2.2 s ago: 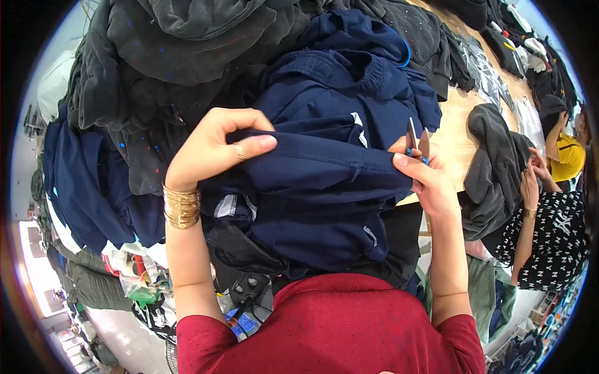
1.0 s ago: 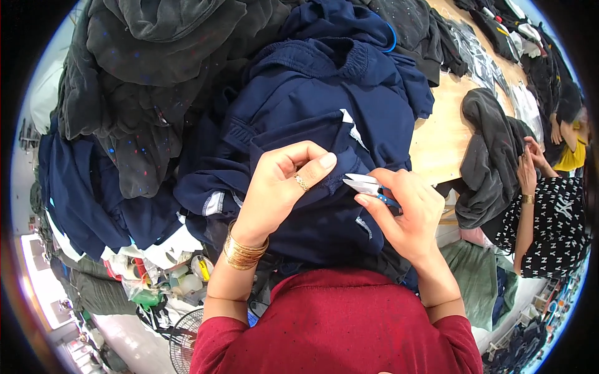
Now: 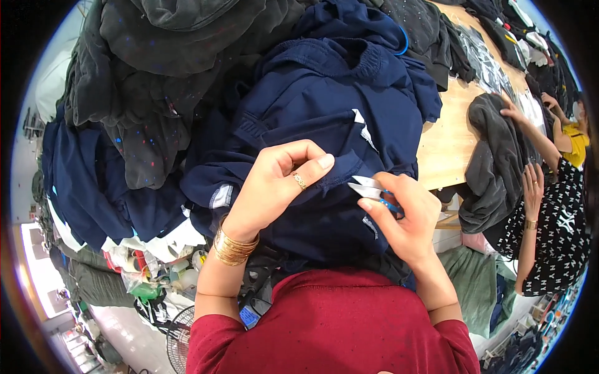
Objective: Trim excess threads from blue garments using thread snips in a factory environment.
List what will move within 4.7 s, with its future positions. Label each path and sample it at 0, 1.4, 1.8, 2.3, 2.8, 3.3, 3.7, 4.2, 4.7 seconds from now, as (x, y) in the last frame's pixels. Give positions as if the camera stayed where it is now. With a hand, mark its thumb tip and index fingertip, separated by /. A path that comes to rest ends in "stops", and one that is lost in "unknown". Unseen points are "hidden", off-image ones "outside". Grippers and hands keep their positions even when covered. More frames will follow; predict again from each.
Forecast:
navy blue shorts with white stripes: (314, 196) (304, 194) (307, 194) (314, 194) (317, 183) (318, 157) (360, 139) (393, 150) (374, 131)
blue-handled thread snips: (377, 194) (364, 182) (358, 189) (352, 184) (396, 158) (331, 168) (367, 147) hidden hidden
left hand: (329, 160)/(326, 174) (307, 157)/(314, 164) (305, 167)/(314, 165) (313, 177)/(323, 170) (312, 169)/(319, 172) (266, 181)/(271, 173) (264, 115)/(286, 129) (281, 95)/(294, 125) (259, 79)/(280, 84)
right hand: (363, 201)/(378, 181) (344, 196)/(365, 170) (339, 198)/(362, 180) (337, 195)/(359, 179) (366, 173)/(371, 147) (321, 184)/(328, 173) (357, 160)/(362, 154) (407, 178)/(404, 173) (405, 177)/(401, 170)

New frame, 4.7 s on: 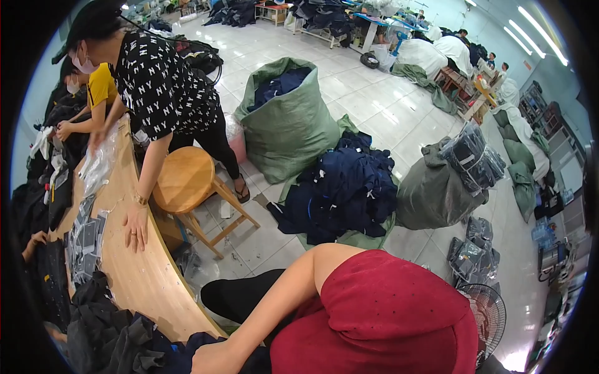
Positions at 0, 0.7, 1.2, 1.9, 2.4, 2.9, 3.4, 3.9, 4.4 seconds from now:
navy blue shorts with white stripes: (195, 353) (196, 354) (196, 358) (195, 355) outside outside stops

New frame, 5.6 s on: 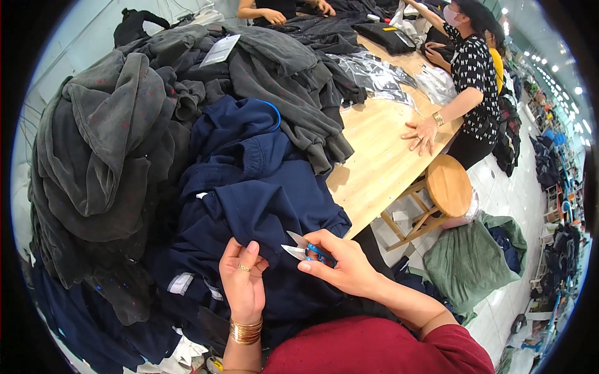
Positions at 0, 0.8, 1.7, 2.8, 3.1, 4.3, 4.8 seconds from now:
navy blue shorts with white stripes: (257, 248) (265, 248) (249, 245) (250, 246) (249, 246) (244, 270) (274, 249)
blue-handled thread snips: (309, 252) (307, 255) (315, 251) (307, 250) (307, 248) (349, 242) (413, 209)
left hand: (253, 242)/(253, 237) (250, 245)/(249, 242) (268, 246)/(261, 229) (270, 244)/(264, 226) (271, 242)/(265, 225) (125, 240)/(121, 226) (81, 153)/(87, 131)
right hand: (300, 265)/(305, 244) (301, 270)/(305, 249) (304, 265)/(311, 242) (298, 261)/(310, 242) (298, 261)/(307, 241) (330, 255)/(330, 238) (397, 217)/(393, 216)

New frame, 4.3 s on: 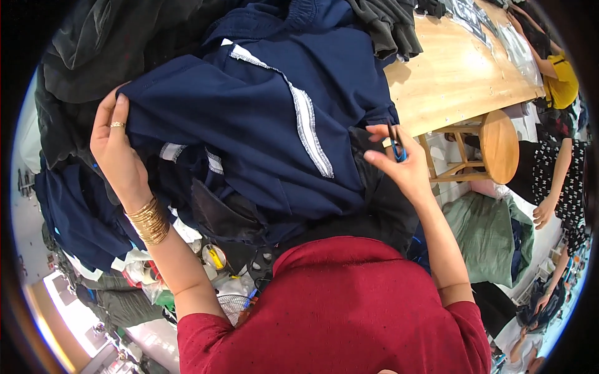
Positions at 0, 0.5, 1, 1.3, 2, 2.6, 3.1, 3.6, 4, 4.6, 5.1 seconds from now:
navy blue shorts with white stripes: (257, 140) (295, 107) (284, 83) (300, 105) (307, 79) (311, 77) (311, 79) (309, 82) (308, 84) (310, 81) (305, 83)
blue-handled thread snips: (396, 145) (478, 140) (418, 119) (425, 127) (408, 90) (415, 104) (415, 107) (417, 110) (414, 110) (414, 119) (391, 138)
right hand: (368, 153)/(374, 132) (459, 140)/(454, 137) (402, 114)/(398, 115) (408, 125)/(407, 121) (385, 95)/(384, 97) (390, 104)/(392, 107) (391, 114)/(394, 114) (393, 115)/(398, 116) (389, 117)/(393, 118) (390, 120)/(397, 117) (400, 131)/(379, 152)

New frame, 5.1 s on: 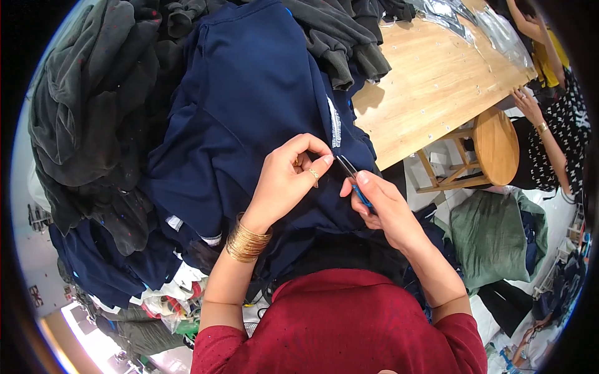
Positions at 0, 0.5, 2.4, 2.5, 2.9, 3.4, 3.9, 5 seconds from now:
navy blue shorts with white stripes: (262, 140) (263, 141) (271, 147) (271, 147) (271, 147) (276, 149) (293, 128) (264, 181)
blue-handled thread snips: (355, 180) (352, 182) (432, 153) (432, 152) (428, 158) (392, 175) (392, 117) (386, 126)
left hand: (329, 160)/(327, 158) (327, 165)/(322, 166) (330, 248)/(324, 245) (351, 258)/(344, 254) (367, 251)/(367, 247) (325, 213)/(338, 200) (265, 148)/(254, 127) (215, 156)/(226, 161)
right hand: (363, 173)/(345, 195) (355, 175)/(347, 199) (433, 141)/(412, 152) (431, 138)/(412, 146) (407, 161)/(404, 153) (385, 169)/(379, 164) (388, 128)/(397, 116) (364, 174)/(357, 172)

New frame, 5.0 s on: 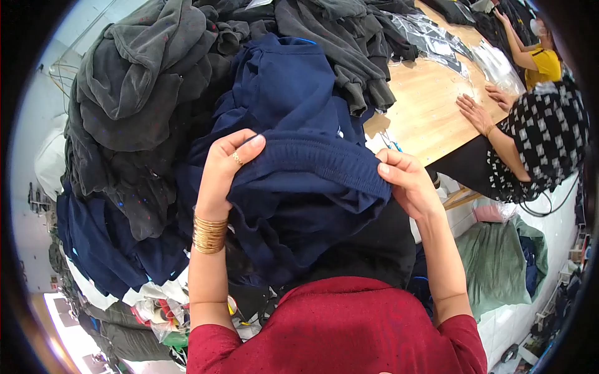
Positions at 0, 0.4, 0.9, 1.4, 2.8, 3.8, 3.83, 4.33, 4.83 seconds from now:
navy blue shorts with white stripes: (295, 173) (288, 176) (284, 161) (278, 159) (265, 171) (258, 167) (259, 167) (261, 164) (278, 154)
left hand: (264, 141)/(270, 149) (250, 159)/(249, 157) (288, 184)/(281, 174) (332, 185)/(324, 164) (296, 176)/(309, 167) (312, 194)/(308, 173) (312, 195)/(308, 173) (312, 194)/(310, 173) (286, 187)/(292, 171)
right hand: (374, 170)/(368, 170) (363, 185)/(367, 175) (355, 154)/(358, 148) (337, 133)/(341, 125) (356, 181)/(351, 176) (334, 194)/(325, 182) (334, 195)/(325, 182) (338, 187)/(339, 184) (564, 281)/(520, 324)

